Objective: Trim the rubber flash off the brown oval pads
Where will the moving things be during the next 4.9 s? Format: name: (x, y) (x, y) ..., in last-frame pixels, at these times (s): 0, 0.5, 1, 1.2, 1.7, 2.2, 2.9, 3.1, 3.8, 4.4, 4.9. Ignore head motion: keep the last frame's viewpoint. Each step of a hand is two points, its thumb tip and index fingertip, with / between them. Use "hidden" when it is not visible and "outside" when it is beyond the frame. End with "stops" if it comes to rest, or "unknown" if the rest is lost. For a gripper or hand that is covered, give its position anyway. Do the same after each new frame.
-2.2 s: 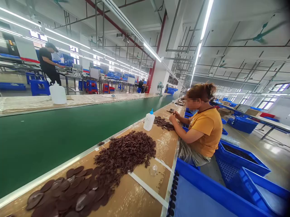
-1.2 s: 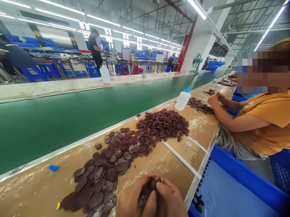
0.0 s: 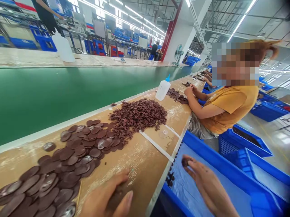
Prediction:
brown oval pad with spiky rubber piece: (186, 161) (176, 171) (173, 171) (173, 171) (171, 174) hidden hidden hidden hidden hidden hidden
brown oval pad: hidden hidden hidden hidden hidden hidden hidden (114, 164) (117, 181) (118, 177) (119, 178)
spiky brown rubber piece: hidden hidden hidden hidden hidden hidden (144, 148) (142, 152) (132, 179) (168, 132) (166, 133)
left hand: (127, 195)/(126, 178) (127, 185)/(126, 174) (126, 183)/(127, 175) (126, 183)/(127, 175) (105, 166)/(111, 151) (101, 169)/(110, 155) (106, 170)/(118, 160) (108, 167)/(118, 161) (125, 177)/(129, 173) (123, 175)/(127, 177) (124, 174)/(127, 179)
right hand: (189, 159)/(183, 156) (175, 168)/(175, 172) (173, 168)/(174, 172) (173, 168)/(174, 172) (183, 136)/(183, 136) (150, 125)/(148, 125) (139, 152)/(141, 152) (139, 156)/(141, 157) (133, 181)/(130, 182) (167, 128)/(169, 130) (166, 129)/(169, 129)

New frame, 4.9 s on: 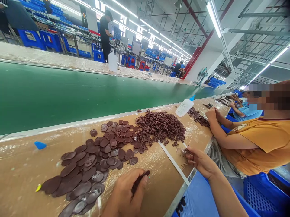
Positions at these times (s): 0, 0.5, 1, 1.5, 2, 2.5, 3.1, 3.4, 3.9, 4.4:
brown oval pad: (140, 180) (141, 179) (141, 180) (140, 180) (143, 183) (139, 181) (142, 174) (141, 170) (137, 168) (136, 173)
spiky brown rubber piece: (185, 152) (185, 152) (186, 151) (185, 151) (198, 159) (192, 164) (161, 183) (156, 179) (149, 175) (141, 177)
left hand: (146, 177)/(147, 183) (146, 177)/(147, 182) (146, 177)/(147, 183) (145, 178)/(149, 172) (148, 183)/(153, 173) (145, 180)/(148, 175) (145, 173)/(143, 175) (144, 168)/(140, 173) (144, 171)/(143, 173) (142, 177)/(142, 174)
right hand: (186, 147)/(188, 149) (186, 148)/(188, 149) (187, 147)/(188, 148) (188, 146)/(188, 147) (198, 157)/(197, 161) (195, 165)/(193, 170) (164, 184)/(159, 187) (160, 179)/(156, 177) (150, 174)/(144, 173) (141, 178)/(138, 183)

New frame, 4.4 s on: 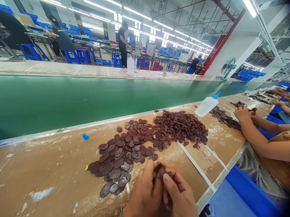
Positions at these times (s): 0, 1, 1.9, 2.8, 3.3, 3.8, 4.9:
brown oval pad: (158, 169) (162, 176) (164, 179) (163, 180) (165, 180) stops
spiky brown rubber piece: (163, 173) (166, 175) (168, 177) (167, 178) (169, 178) (169, 176) (171, 176)
left hand: (163, 174)/(163, 171) (165, 183)/(166, 182) (166, 186)/(167, 189) (166, 188)/(166, 188) (166, 189)/(167, 184) (165, 187)/(168, 176) (168, 186)/(170, 173)
right hand: (164, 174)/(160, 178) (167, 175)/(160, 169) (168, 177)/(161, 172) (168, 178)/(162, 174) (169, 178)/(164, 172) (170, 178)/(165, 171) (172, 177)/(170, 171)

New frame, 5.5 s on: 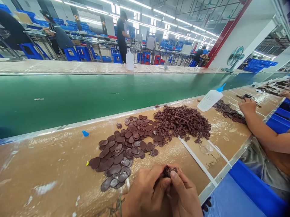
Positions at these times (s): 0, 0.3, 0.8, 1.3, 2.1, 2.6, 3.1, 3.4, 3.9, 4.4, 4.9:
brown oval pad: (165, 174) (166, 174) (163, 173) (186, 172) (217, 200) (214, 197) (215, 197) hidden hidden hidden hidden
spiky brown rubber piece: (169, 172) (170, 172) (169, 169) (189, 172) (218, 201) (214, 198) (215, 198) hidden hidden hidden hidden
brown oval pad: hidden hidden hidden hidden (151, 147) (152, 148) hidden hidden hidden (162, 168) (167, 185)
spiky brown rubber piece: hidden hidden hidden hidden hidden hidden hidden (200, 141) (197, 141) (214, 166) (183, 181)
glossy brown oval pad: hidden hidden hidden hidden hidden hidden hidden hidden (158, 178) (156, 172) (155, 167)
left hand: (169, 182)/(171, 180) (168, 181)/(170, 181) (167, 176)/(170, 167) (167, 184)/(167, 168) (155, 157)/(157, 151) (156, 158)/(157, 152) (147, 156)/(155, 148) (145, 153)/(152, 146) (150, 155)/(158, 150) (162, 178)/(173, 181) (181, 184)/(180, 191)
right hand: (170, 172)/(168, 168) (171, 172)/(168, 168) (172, 170)/(168, 164) (187, 173)/(182, 170) (216, 196)/(215, 203) (212, 195)/(212, 202) (248, 172)/(242, 173) (207, 140)/(205, 140) (193, 136)/(198, 138) (212, 167)/(210, 166) (186, 185)/(185, 183)

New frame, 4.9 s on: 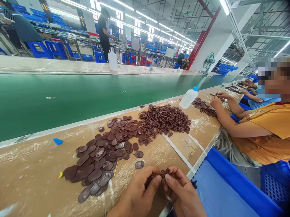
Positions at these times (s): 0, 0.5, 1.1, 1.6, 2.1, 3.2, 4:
brown oval pad: (150, 180) (149, 185) (152, 194) hidden hidden hidden (155, 192)
spiky brown rubber piece: (165, 173) (166, 183) (193, 142) (191, 142) stops
left hand: (162, 176)/(163, 183) (165, 183)/(160, 193) (164, 197)/(168, 198) (170, 199)/(174, 199) (170, 198)/(173, 199) (171, 201)/(173, 197) (161, 194)/(172, 186)
right hand: (167, 176)/(167, 174) (168, 187)/(164, 188) (194, 139)/(195, 140) (191, 139)/(193, 139) stops

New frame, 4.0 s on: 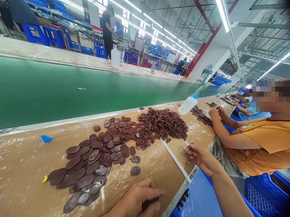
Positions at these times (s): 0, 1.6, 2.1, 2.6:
brown oval pad: (150, 203) (157, 187) (150, 176) hidden
spiky brown rubber piece: (188, 149) (185, 188) (168, 186) (155, 188)
left hand: (157, 206)/(169, 196) (161, 188)/(164, 185) (156, 179)/(151, 179) unknown
right hand: (189, 146)/(190, 145) (191, 187)/(180, 189) (170, 188)/(166, 186) (153, 188)/(150, 192)

